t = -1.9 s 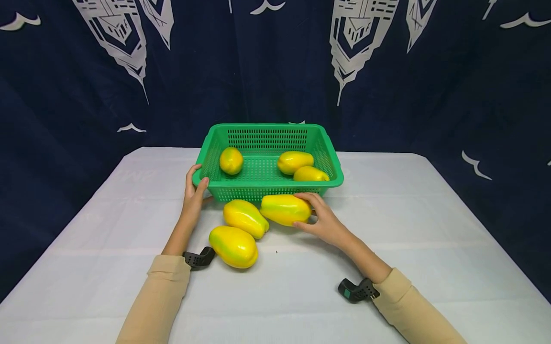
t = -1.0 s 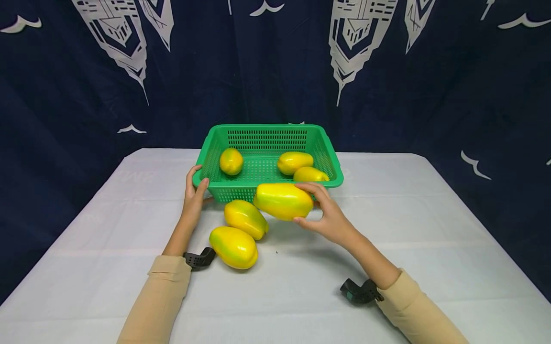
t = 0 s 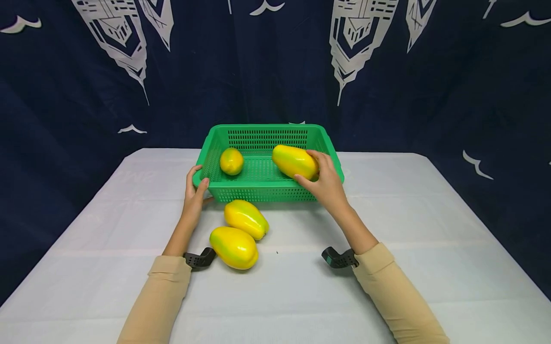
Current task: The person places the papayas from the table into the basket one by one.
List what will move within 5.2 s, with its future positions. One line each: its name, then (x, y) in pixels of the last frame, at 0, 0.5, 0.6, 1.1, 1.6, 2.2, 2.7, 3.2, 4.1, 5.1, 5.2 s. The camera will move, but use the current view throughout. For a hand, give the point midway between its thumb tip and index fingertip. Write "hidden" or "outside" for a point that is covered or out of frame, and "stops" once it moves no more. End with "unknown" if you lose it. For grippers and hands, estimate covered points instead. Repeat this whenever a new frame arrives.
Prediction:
yellow papaya: (295, 162) (292, 169) (291, 170) (238, 178) stops
right hand: (307, 163) (302, 165) (302, 166) (305, 165) (310, 166) (294, 179) (281, 192) (263, 209) (244, 238) (240, 251) (241, 251)

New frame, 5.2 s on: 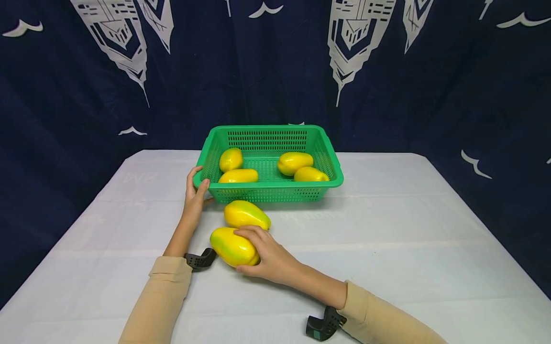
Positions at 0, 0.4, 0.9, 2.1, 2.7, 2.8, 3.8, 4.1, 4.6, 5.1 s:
yellow papaya: (234, 247) (233, 246) (232, 241) (267, 192) (292, 172) (297, 167) (289, 175) (269, 180) stops
right hand: (241, 251) (240, 249) (242, 242) (278, 192) (303, 171) (306, 166) (305, 163) (314, 162) (309, 162) (288, 180)

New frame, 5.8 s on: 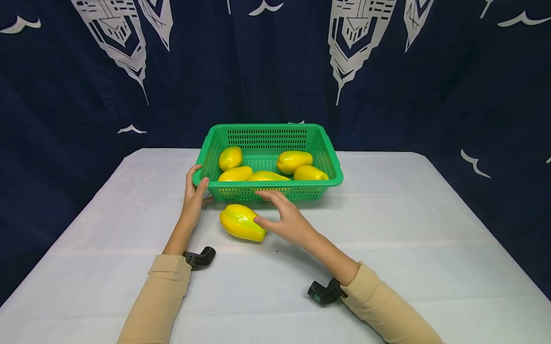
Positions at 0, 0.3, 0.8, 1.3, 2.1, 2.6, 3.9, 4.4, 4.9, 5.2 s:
yellow papaya with green tip: (244, 223) (244, 223) (244, 222) (244, 222) (241, 219) (242, 208) (291, 161) (291, 167) (286, 172) (286, 172)
right hand: (261, 205) (256, 215) (255, 223) (257, 222) (256, 219) (260, 208) (306, 164) (304, 166) (307, 167) (319, 161)

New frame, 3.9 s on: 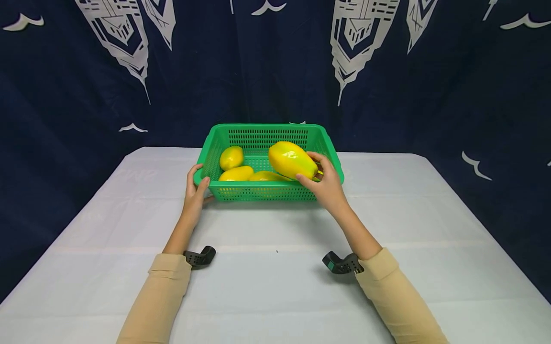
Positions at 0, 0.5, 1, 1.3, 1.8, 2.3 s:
yellow papaya with green tip: (293, 161) (292, 167) (287, 172) stops
right hand: (307, 164) (306, 166) (309, 167) (321, 161) (358, 150) (374, 154)

